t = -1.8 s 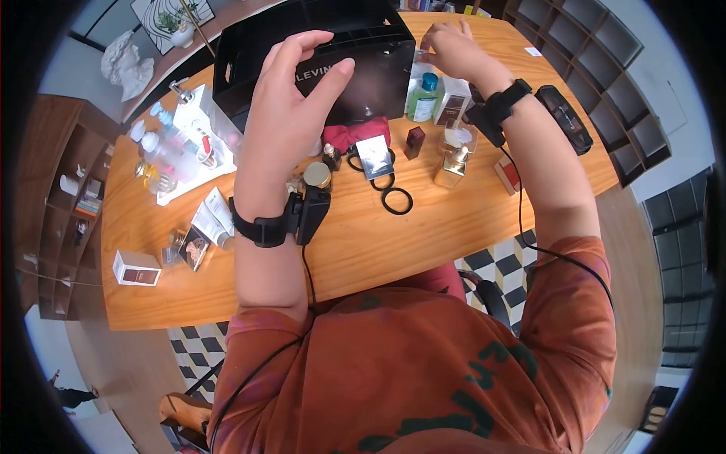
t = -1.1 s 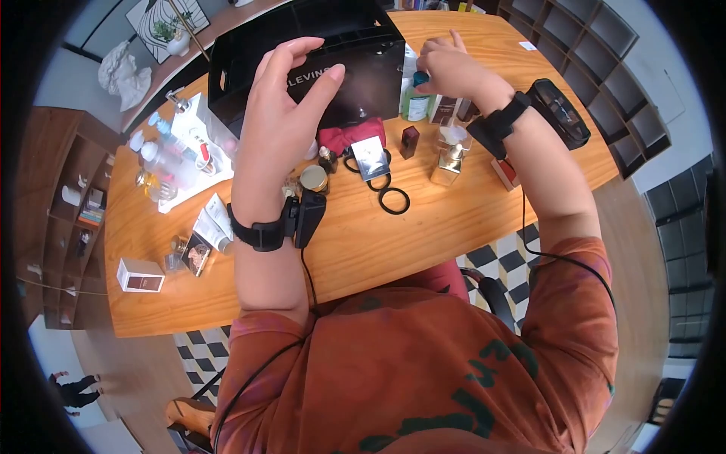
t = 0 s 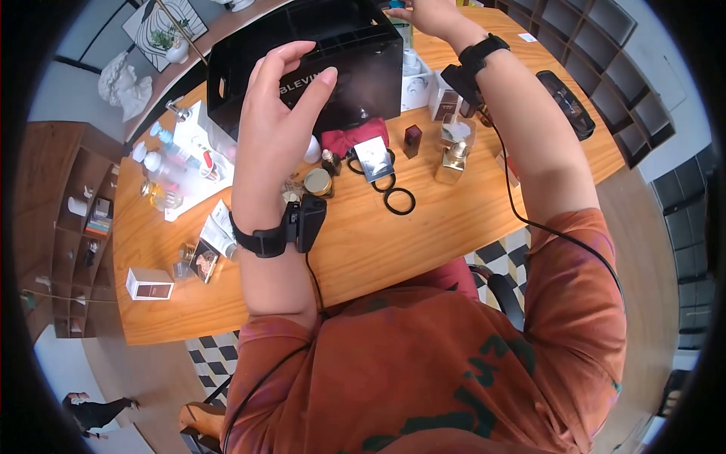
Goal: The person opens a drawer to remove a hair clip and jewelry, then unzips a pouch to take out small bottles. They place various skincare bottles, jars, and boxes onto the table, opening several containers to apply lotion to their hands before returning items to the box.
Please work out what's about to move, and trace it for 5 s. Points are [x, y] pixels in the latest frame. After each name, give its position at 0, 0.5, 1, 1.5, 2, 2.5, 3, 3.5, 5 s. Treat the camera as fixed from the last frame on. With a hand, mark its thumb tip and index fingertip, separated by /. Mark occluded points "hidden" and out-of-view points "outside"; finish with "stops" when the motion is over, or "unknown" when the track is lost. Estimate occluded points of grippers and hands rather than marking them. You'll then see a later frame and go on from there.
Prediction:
green bottle with teal cap: [400, 31] [404, 38] [404, 45] [403, 52] stops
white and red box: [507, 168] [507, 168] [507, 168] [507, 168] [507, 168] [529, 156] [542, 166] outside [272, 40]
left hand: [332, 76]/[311, 50] [333, 78]/[312, 50] [331, 73]/[309, 48] [380, 83]/[370, 59] [509, 198]/[505, 128] [479, 103]/[487, 70] [525, 178]/[556, 137] [426, 33]/outside [178, 96]/[174, 80]
right hand: [394, 13]/[405, 6] [396, 26]/[407, 21] [404, 20]/[406, 10] [332, 137]/[322, 123] [444, 110]/[449, 77] [519, 175]/[546, 150] [530, 175]/[548, 146] [546, 134]/[568, 102] [520, 118]/[519, 113]

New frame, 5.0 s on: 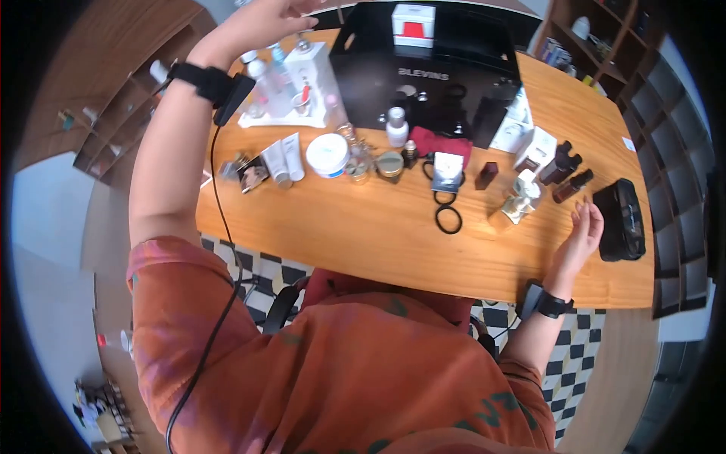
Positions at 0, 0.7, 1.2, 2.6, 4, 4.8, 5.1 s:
white and brown carton: [205, 178] [205, 178] [193, 157] [461, 26] [452, 27] stops
white and brown carton: [534, 152] [534, 152] [534, 152] [534, 152] [506, 21] [485, 41] [480, 32]
square jar with silver flower lid: [524, 193] [524, 193] [524, 193] [524, 193] [524, 193] [528, 192] [538, 190]
left hand: [314, 26]/[315, 12] [181, 165]/[169, 130] [186, 167]/[178, 138] [461, 17]/outside [521, 12]/outside [506, 38]/[514, 12] [558, 114]/[583, 91]
right hand: [586, 209]/[588, 204] [584, 207]/[587, 204] [585, 208]/[585, 203] [577, 207]/[583, 201] [572, 203]/[577, 199] [520, 209]/[546, 185] [524, 204]/[547, 186]

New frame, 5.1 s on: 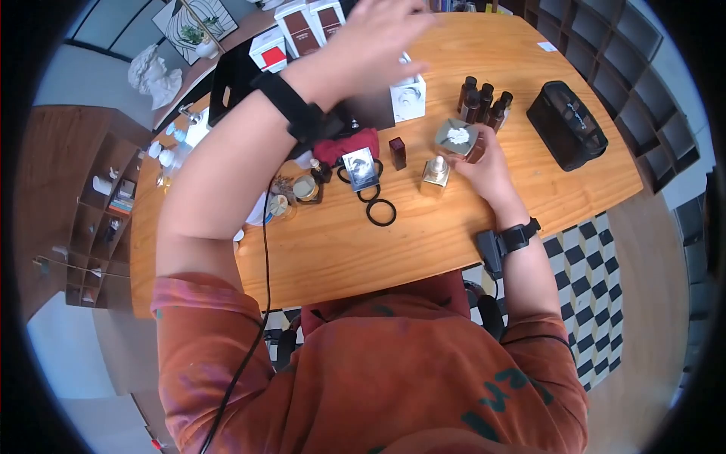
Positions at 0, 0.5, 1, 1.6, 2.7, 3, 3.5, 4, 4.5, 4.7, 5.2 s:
square jar with silver flower lid: [458, 140] [405, 115] [233, 70] [248, 72] stops
round white jar with blue label: [260, 209] [260, 209] [260, 209] [260, 209] [260, 209] [260, 209] [239, 192] [247, 122] [249, 113] [224, 75] [276, 67]
left hand: [422, 60]/[436, 22] [388, 148]/[423, 72] [234, 98]/[230, 51] [240, 95]/[244, 63] [218, 77]/[217, 63] [239, 208]/[229, 173] [242, 216]/[232, 175] [251, 154]/[222, 92] [249, 140]/[224, 85] [240, 88]/[204, 58] [283, 79]/[256, 62]
right hand: [449, 161]/[466, 131] [390, 147]/[423, 71] [331, 156]/[352, 95] [348, 162]/[364, 112] [328, 169]/[325, 120] [287, 150]/[273, 105] [219, 132]/[222, 97] [250, 110]/[241, 103] [271, 65]/[239, 95] [298, 42]/[278, 59] [402, 0]/[352, 2]

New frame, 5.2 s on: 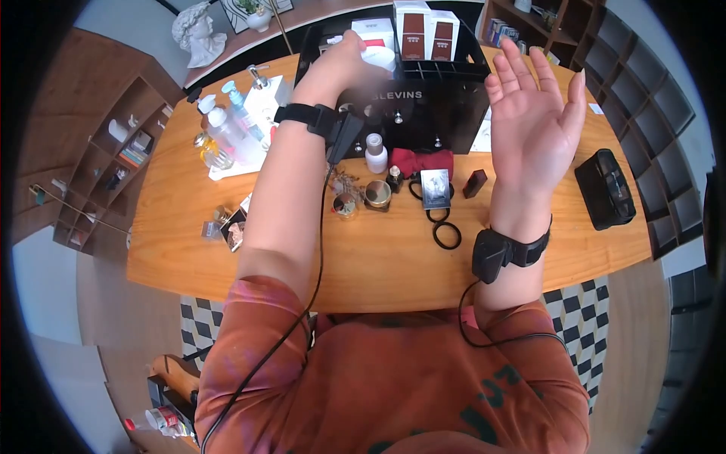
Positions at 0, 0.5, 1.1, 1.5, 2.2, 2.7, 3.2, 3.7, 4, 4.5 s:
small white bottle with clear cap: [375, 153] [375, 153] [377, 157] [378, 117] [492, 47] [423, 40] [411, 42] stops
square gold bottle: [508, 211] [508, 211] [508, 211] [508, 211] [508, 211] [508, 211] [508, 211] [508, 211] [503, 217] [532, 183]
left hand: [385, 75]/[356, 47] [362, 59]/[353, 40] [374, 150]/[375, 140] [372, 121]/[368, 98] [403, 162]/[399, 119] [425, 210]/[433, 175] [391, 180]/[384, 152] [384, 176]/[377, 141] stops
right hand: [580, 78]/[529, 48] [575, 75]/[529, 44] [547, 67]/[514, 40] [388, 134]/[395, 93] [498, 45]/[503, 35] [427, 37]/[430, 27] [406, 45]/[429, 43] [492, 121]/[504, 96] [494, 221]/[514, 187] [541, 178]/[545, 174]

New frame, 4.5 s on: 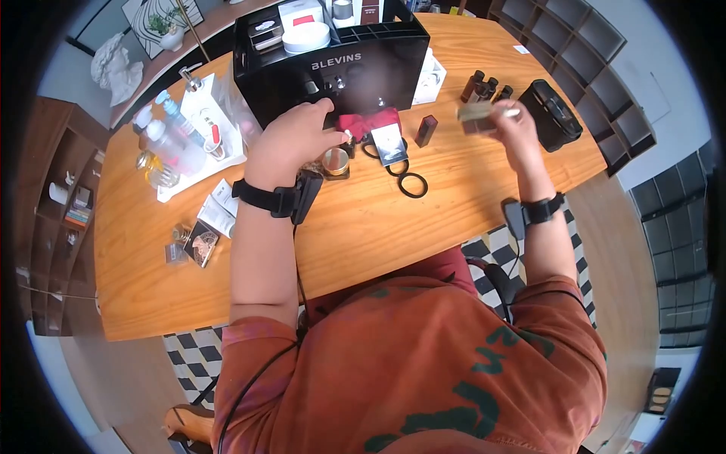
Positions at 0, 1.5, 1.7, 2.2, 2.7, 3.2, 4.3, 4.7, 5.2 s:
square gold bottle: [481, 117] [372, 11] [372, 11] hidden hidden hidden hidden hidden hidden
black mesh zip pouch: [552, 115] [552, 115] [543, 115] [550, 118] [577, 136] [475, 172] [395, 195] [396, 194] [389, 195]
small amber bottle with black cap: [503, 95] [503, 95] [503, 95] [503, 95] [503, 95] [503, 95] [495, 108] [509, 94] [420, 176]
left hand: [344, 138]/[326, 112] [353, 139]/[337, 105] [403, 174]/[398, 140] [409, 179]/[403, 147] [368, 177]/[368, 154] [371, 162]/[366, 132] [331, 160]/[326, 134] [335, 161]/[325, 132] [337, 162]/[327, 133]
right hand: [489, 109]/[490, 106] [475, 31]/[484, 12] [546, 109]/[553, 89] [575, 132]/[577, 127] [625, 129]/[626, 125] [556, 93]/[548, 78] [496, 95]/[506, 91] [513, 91]/[521, 86] [430, 180]/[423, 154]

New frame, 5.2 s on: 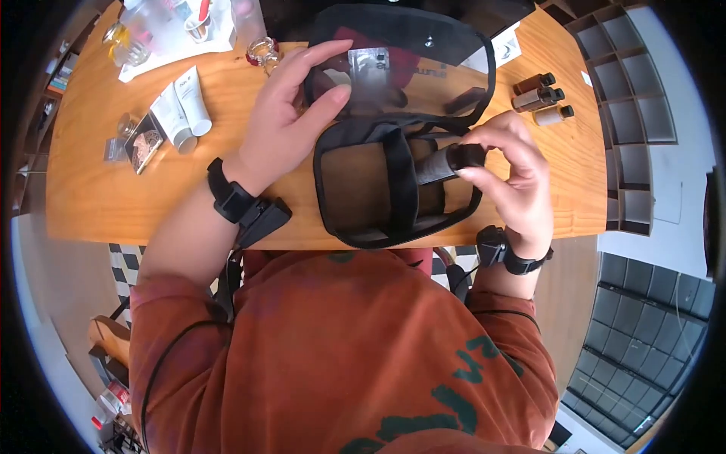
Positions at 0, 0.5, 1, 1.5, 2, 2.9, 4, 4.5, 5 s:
black mesh zip pouch: [397, 170] [380, 176] [394, 174] [408, 171] [404, 175] [395, 179] [400, 175] [371, 181] [374, 174]
small amber bottle with black cap: [447, 162] [416, 175] [414, 186] [414, 186] [414, 186] hidden hidden hidden hidden
small yellowish bottle with white label: [551, 115] [551, 115] [551, 115] [551, 116] [577, 122] [429, 189] [427, 188] [427, 188] hidden
small dark bottle with black cap: [548, 99] [548, 99] [548, 99] [548, 99] [548, 99] [548, 99] [574, 110] [379, 184] [343, 199]
right hand: [459, 175]/[468, 139] [418, 161]/[418, 149] [489, 148]/[487, 139] [560, 109]/[571, 100] [600, 129]/[612, 125] [441, 169]/[450, 164] [582, 111]/[593, 105] [398, 178]/[398, 142] [350, 179]/[344, 152]

